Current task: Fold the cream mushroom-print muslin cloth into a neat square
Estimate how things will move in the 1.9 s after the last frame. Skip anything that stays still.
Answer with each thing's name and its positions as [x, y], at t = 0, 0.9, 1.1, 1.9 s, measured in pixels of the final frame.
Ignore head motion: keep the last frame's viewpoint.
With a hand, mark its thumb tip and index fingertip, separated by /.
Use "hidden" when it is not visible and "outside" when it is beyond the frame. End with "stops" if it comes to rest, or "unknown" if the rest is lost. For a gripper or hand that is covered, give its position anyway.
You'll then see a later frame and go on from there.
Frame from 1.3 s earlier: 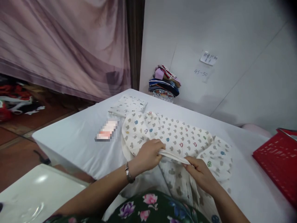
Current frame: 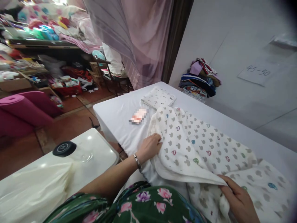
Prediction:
left hand: [163, 143]/[160, 143] [153, 154]/[153, 153] [153, 157]/[155, 156] [148, 162]/[153, 161]

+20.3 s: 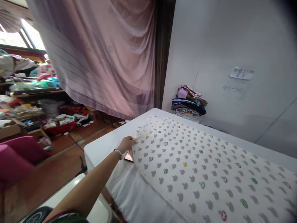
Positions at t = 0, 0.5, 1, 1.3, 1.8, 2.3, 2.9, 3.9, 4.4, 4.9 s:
cream mushroom-print muslin cloth: [209, 170] [216, 176] [234, 191] [249, 202] [215, 172] [208, 163] [206, 162] [206, 161] [205, 163] [214, 175]
left hand: [135, 142]/[134, 143] [142, 138]/[140, 138] unknown

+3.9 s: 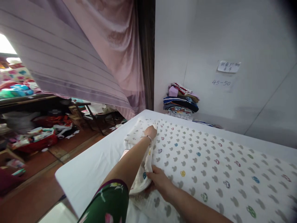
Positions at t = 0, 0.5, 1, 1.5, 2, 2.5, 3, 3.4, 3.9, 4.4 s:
cream mushroom-print muslin cloth: [207, 168] [206, 170] [217, 183] [265, 209] outside outside outside outside outside outside
right hand: [145, 174]/[142, 172] [146, 175]/[143, 172] [149, 174]/[149, 172] [235, 205]/[219, 192] unknown

